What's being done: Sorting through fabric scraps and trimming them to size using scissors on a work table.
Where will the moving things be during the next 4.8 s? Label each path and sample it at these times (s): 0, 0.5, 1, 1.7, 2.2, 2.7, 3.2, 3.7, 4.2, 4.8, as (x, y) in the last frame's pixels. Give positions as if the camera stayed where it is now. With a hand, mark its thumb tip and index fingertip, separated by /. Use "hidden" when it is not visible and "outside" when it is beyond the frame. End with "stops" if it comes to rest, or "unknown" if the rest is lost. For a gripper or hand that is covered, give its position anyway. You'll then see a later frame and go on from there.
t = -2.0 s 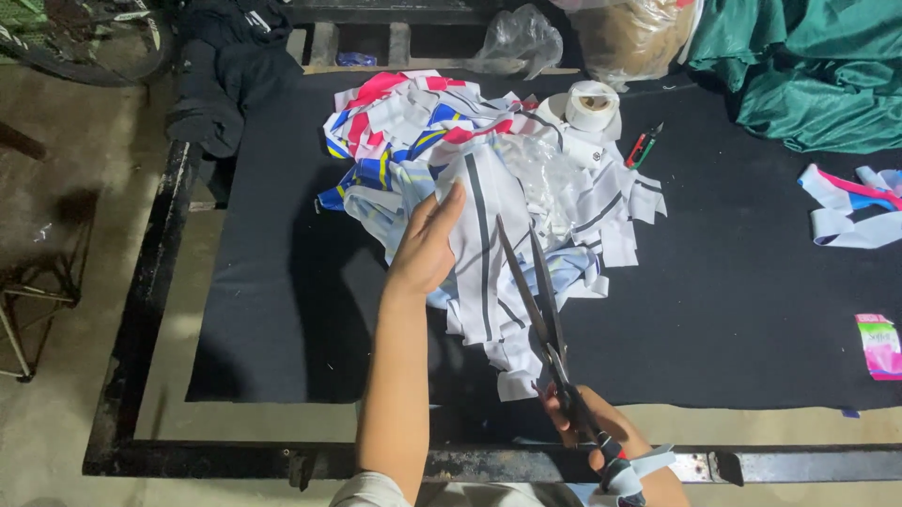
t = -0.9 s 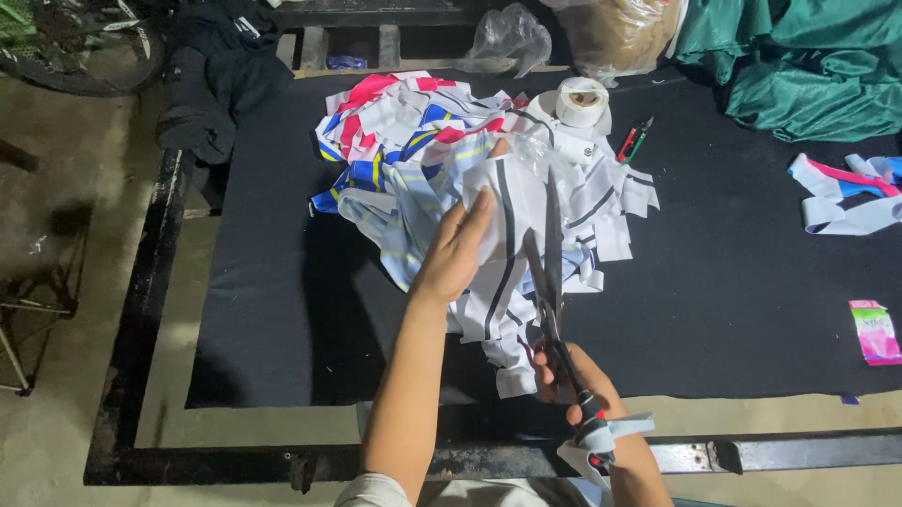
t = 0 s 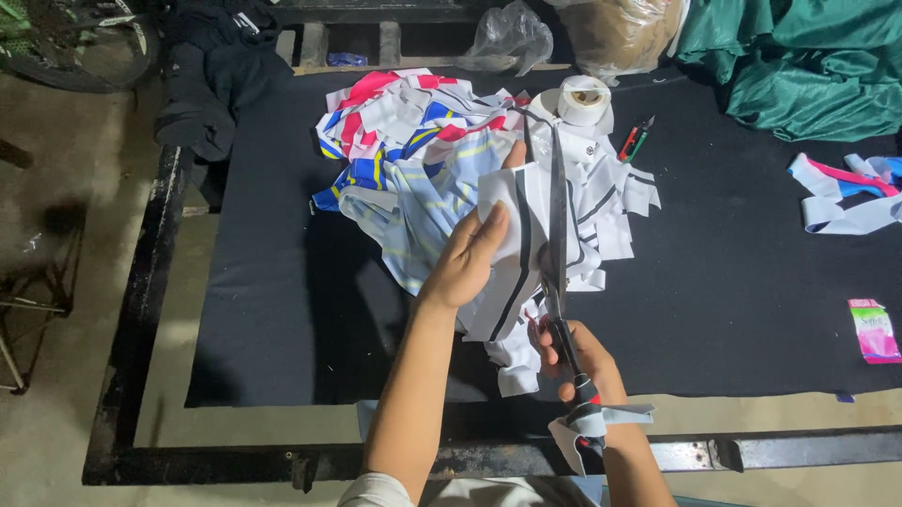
large tailor's scissors: (555, 307) (552, 312) (554, 308) (556, 302) (555, 299) (554, 301) (565, 280) (603, 210) (597, 214) (620, 174)
white fabric piece with black stripe: (519, 245) (519, 247) (521, 244) (518, 244) (517, 244) (516, 242) (508, 241) (492, 254) (494, 246) (512, 231)
left hand: (502, 210)/(518, 160) (495, 206)/(524, 228) (501, 211)/(516, 178) (496, 212)/(510, 173) (495, 211)/(508, 172) (494, 210)/(506, 167) (501, 191)/(510, 146) (488, 196)/(485, 221) (486, 198)/(484, 202) (483, 192)/(468, 148)
right hand: (559, 399)/(541, 341) (549, 402)/(532, 345) (554, 349)/(544, 352) (548, 372)/(549, 363) (542, 369)/(545, 365) (538, 367)/(545, 364) (578, 352)/(553, 336) (607, 265)/(624, 244) (599, 283)/(631, 239) (515, 295)/(523, 294)

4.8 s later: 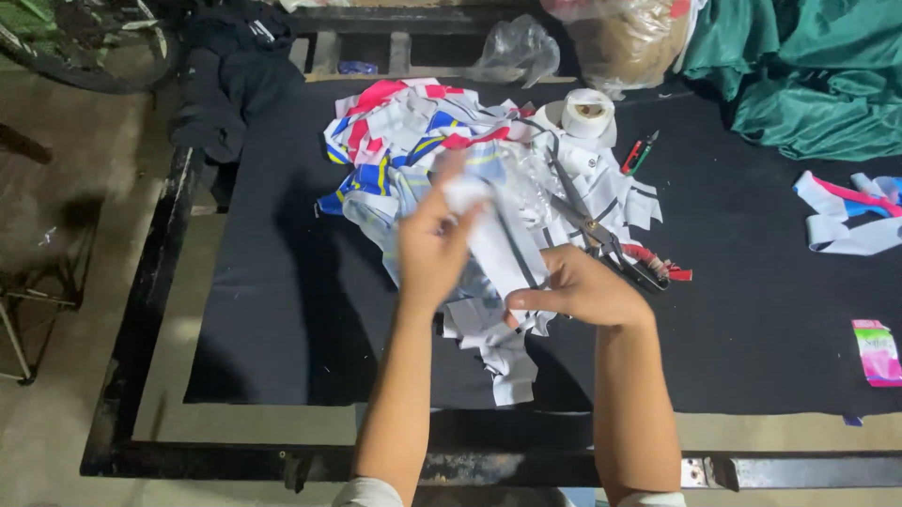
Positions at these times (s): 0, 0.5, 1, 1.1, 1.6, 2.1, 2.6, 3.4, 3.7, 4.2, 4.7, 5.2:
white fabric piece with black stripe: (505, 246) (541, 271) (565, 242) (552, 246) (547, 256) (585, 241) (493, 245) (580, 263) (630, 300) (616, 275) (523, 271) (515, 234)
left hand: (478, 208)/(463, 164) (450, 197)/(429, 173) (550, 272)/(543, 276) (545, 256)/(542, 265) (551, 245)/(552, 223) (562, 299)/(568, 264) (466, 200)/(468, 186) (539, 265)/(534, 210) (594, 314)/(595, 251) (543, 325)/(568, 290) (499, 256)/(510, 255) (496, 231)/(513, 188)
right hand: (506, 309)/(515, 309) (603, 265)/(600, 201) (603, 228)/(660, 176) (590, 240)/(626, 200) (568, 237)/(571, 243) (664, 226)/(652, 221) (567, 235)/(568, 222) (650, 248)/(639, 265) (699, 294)/(699, 303) (720, 232)/(738, 240) (636, 213)/(642, 194) (546, 255)/(558, 254)

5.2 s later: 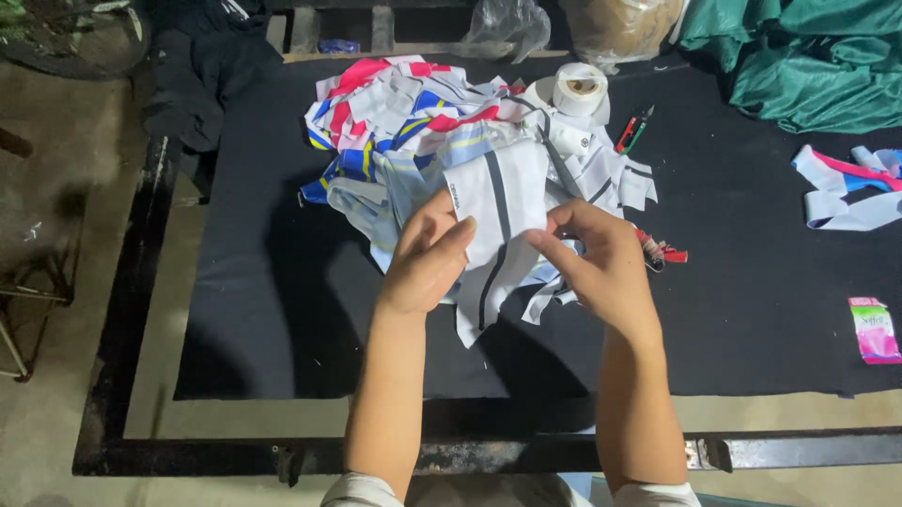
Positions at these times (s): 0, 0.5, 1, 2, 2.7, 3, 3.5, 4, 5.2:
white fabric piece with black stripe: (499, 218) (591, 259) (592, 253) (517, 276) (542, 255) (559, 272) (603, 252) (532, 261) (524, 254)
left hand: (477, 216)/(495, 169) (510, 223)/(492, 241) (477, 226)/(491, 224) (496, 220)/(519, 229) (532, 220)/(511, 253) (542, 225)/(528, 221) (532, 241)/(541, 249) (481, 248)/(513, 270) (516, 219)/(537, 243)
right hand: (533, 239)/(545, 237) (675, 198)/(658, 205) (673, 216)/(661, 217) (513, 258)/(522, 259) (541, 217)/(533, 206) (560, 231)/(544, 218) (647, 198)/(651, 168) (538, 253)/(546, 191) (526, 243)/(525, 223)

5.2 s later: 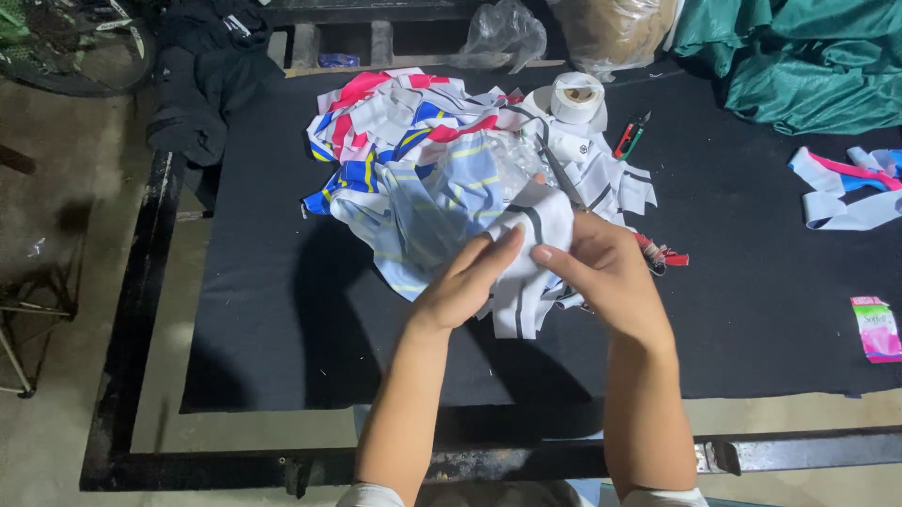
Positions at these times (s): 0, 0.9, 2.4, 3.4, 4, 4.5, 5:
white fabric piece with black stripe: (528, 261) (686, 248) (554, 241) (598, 226) (601, 227) (595, 236) (595, 250)
white fabric strip with black stripe: hidden hidden hidden (367, 45) (376, 36) (413, 107) (393, 121)
left hand: (521, 227)/(542, 250) (573, 325)/(585, 271) (518, 270)/(520, 235) outside outside (411, 130)/(386, 93) (579, 296)/(550, 286)
right hand: (530, 250)/(528, 230) (744, 354)/(783, 234) (596, 223)/(589, 247) (667, 193)/(648, 218) (680, 190)/(657, 215) (657, 193)/(635, 206) (674, 253)/(669, 184)

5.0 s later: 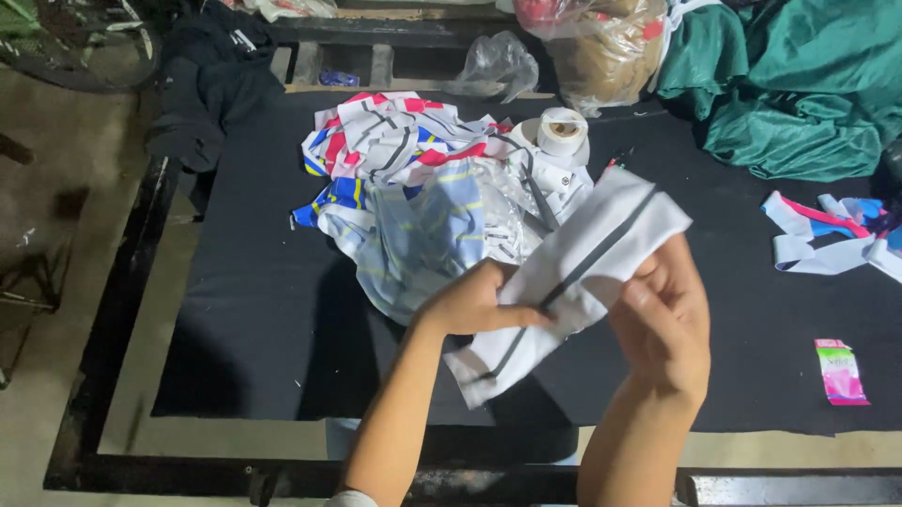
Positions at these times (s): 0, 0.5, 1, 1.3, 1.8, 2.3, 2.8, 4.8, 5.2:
white fabric piece with black stripe: (567, 282) (519, 290) (526, 233) (516, 31) hidden hidden hidden hidden hidden
blue fabric panel with yellow stripes and white border: (420, 237) (420, 237) (420, 237) (420, 237) (420, 237) (428, 251) (504, 276) (430, 198) (458, 207)
left hand: (549, 325)/(523, 313) (516, 296)/(512, 289) (464, 266)/(467, 237) (442, 266)/(443, 241) (428, 274)/(421, 239) (416, 237)/(405, 229) (546, 354)/(558, 328) (531, 289)/(538, 303) (492, 302)/(501, 300)
right hand: (638, 289)/(638, 223) (557, 275)/(574, 241) (572, 178)/(573, 171) outside/(635, 8) (561, 133)/(562, 132) (491, 276)/(506, 252) (499, 283)/(532, 239) (598, 215)/(608, 209) (538, 302)/(559, 269)

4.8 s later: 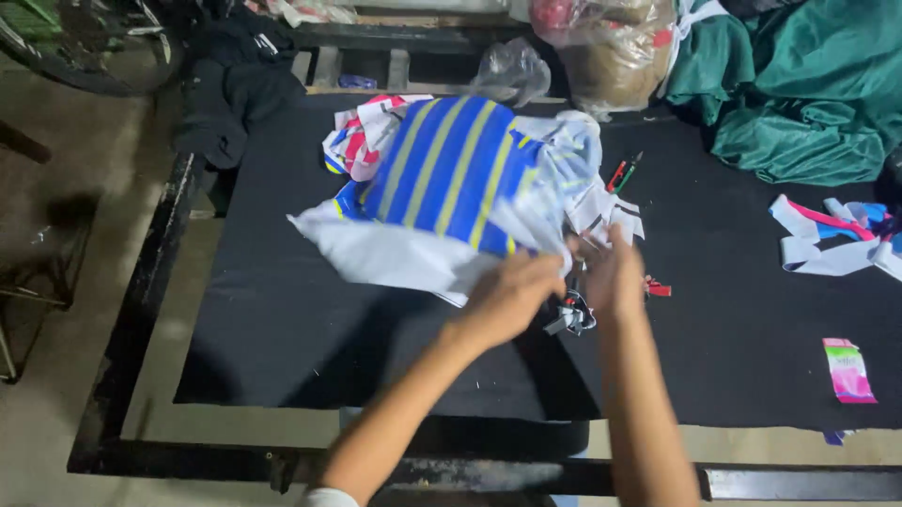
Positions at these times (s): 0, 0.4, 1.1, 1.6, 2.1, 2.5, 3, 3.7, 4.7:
blue fabric panel with yellow stripes and white border: (451, 190) (475, 202) (498, 212) (496, 215) (500, 218) (511, 220) (492, 210) (505, 231) (554, 153)
left hand: (545, 281)/(552, 294) (503, 296)/(513, 294) (456, 268)/(433, 240) (449, 273)/(423, 261) (390, 237)/(404, 252) (344, 234)/(362, 244) (518, 298)/(532, 255) (533, 267)/(576, 240) (305, 89)/(315, 49)
right hand: (610, 211)/(618, 207) (548, 297)/(569, 266) (652, 290)/(638, 273) (667, 294)/(651, 283) (674, 308)/(658, 292) (681, 301)/(671, 283) (576, 306)/(567, 309) (575, 300)/(579, 290) (779, 189)/(800, 223)

